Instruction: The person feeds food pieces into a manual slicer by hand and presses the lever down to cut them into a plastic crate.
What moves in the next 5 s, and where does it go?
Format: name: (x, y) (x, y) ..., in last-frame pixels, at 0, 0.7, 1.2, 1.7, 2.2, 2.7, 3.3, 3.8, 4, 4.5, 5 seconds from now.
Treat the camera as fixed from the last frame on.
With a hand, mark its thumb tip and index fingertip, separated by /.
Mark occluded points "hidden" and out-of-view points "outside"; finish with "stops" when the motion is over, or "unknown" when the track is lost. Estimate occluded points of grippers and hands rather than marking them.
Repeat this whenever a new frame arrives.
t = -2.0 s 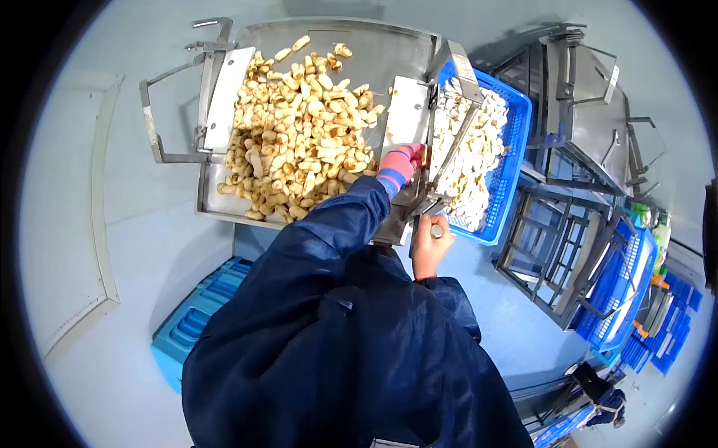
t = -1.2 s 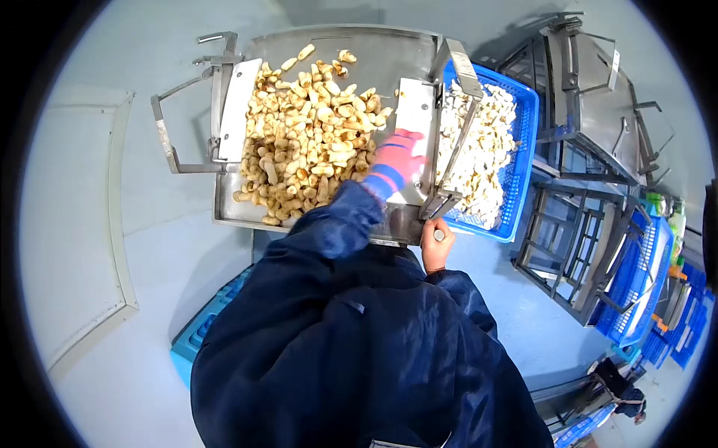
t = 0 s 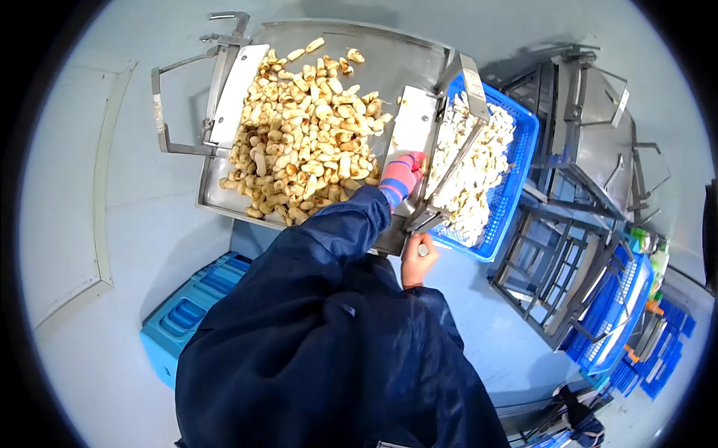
left hand: (420, 174)/(423, 159) (423, 169)/(429, 153) (419, 168)/(425, 156) (367, 146)/(370, 136) (419, 169)/(423, 156) (418, 167)/(426, 151) (421, 169)/(428, 152) (421, 167)/(426, 155) (418, 164)/(423, 156) (346, 124)/(351, 109) (427, 162)/(423, 148)

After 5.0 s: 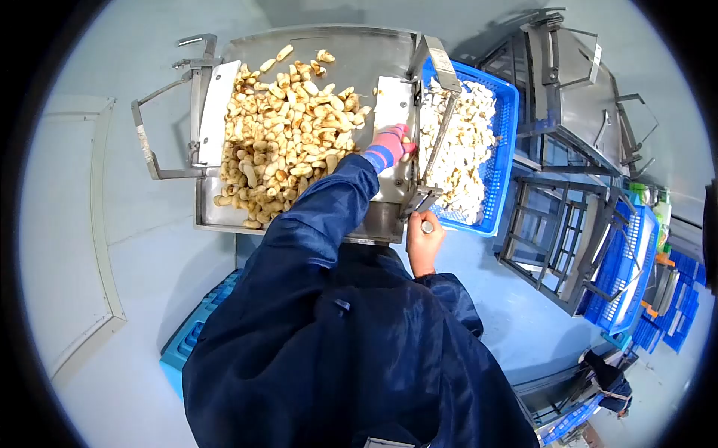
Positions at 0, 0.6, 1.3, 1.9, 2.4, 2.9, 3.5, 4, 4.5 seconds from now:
left hand: (412, 146)/(405, 133) (404, 151)/(408, 137) (404, 153)/(409, 141) (407, 153)/(412, 141) (405, 150)/(409, 141) (344, 124)/(345, 115) (405, 149)/(403, 138) (406, 155)/(407, 140) (408, 152)/(409, 137)

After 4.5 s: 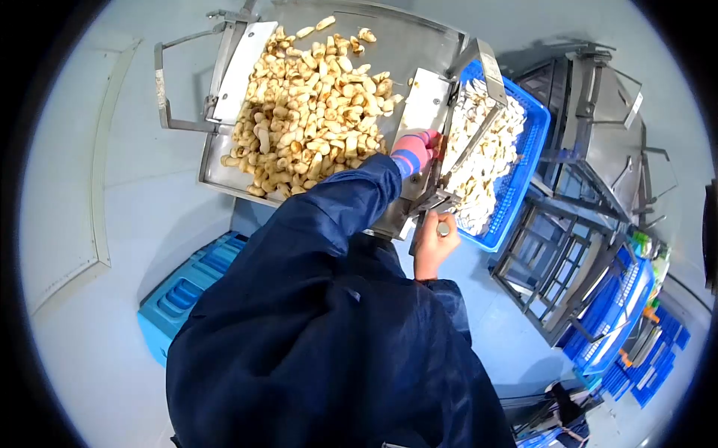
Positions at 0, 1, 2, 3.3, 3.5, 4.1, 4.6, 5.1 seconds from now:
left hand: (431, 151)/(436, 136) (291, 120)/(262, 105) (428, 156)/(431, 137) (430, 153)/(436, 138) (428, 150)/(434, 138) (376, 110)/(383, 102) (426, 152)/(428, 138) (430, 153)/(434, 139)

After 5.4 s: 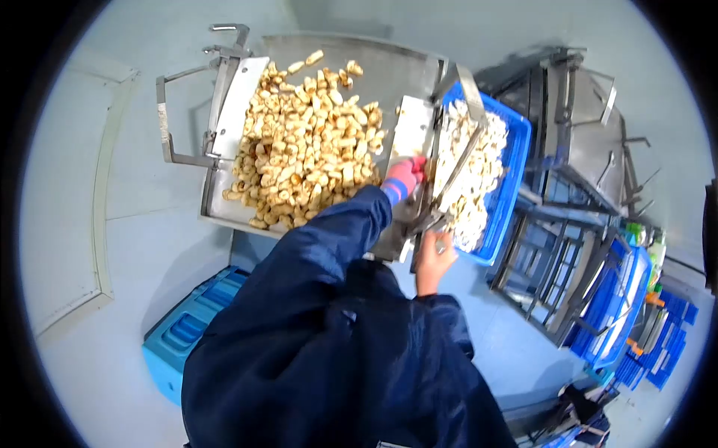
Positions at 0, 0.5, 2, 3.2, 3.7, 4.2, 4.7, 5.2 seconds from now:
left hand: (423, 175)/(425, 160) (423, 177)/(428, 164) (425, 169)/(423, 161) (420, 167)/(424, 161) (419, 179)/(428, 163) (417, 177)/(422, 169) (436, 165)/(435, 162) (379, 133)/(377, 121)

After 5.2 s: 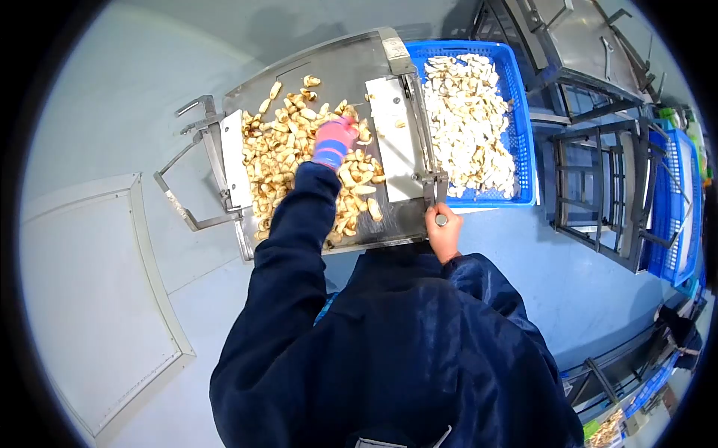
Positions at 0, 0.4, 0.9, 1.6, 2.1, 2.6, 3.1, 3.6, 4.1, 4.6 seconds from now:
tan root piece: (350, 115) (379, 128) (415, 142) (417, 137) (419, 139) hidden hidden hidden hidden hidden
left hand: (354, 127)/(348, 117) (380, 134)/(376, 124) (412, 148)/(409, 135) (416, 147)/(412, 132) (412, 147)/(412, 134) (413, 146)/(414, 135) (365, 115)/(358, 107) (408, 145)/(408, 132) (413, 152)/(411, 139) (414, 149)/(413, 138)

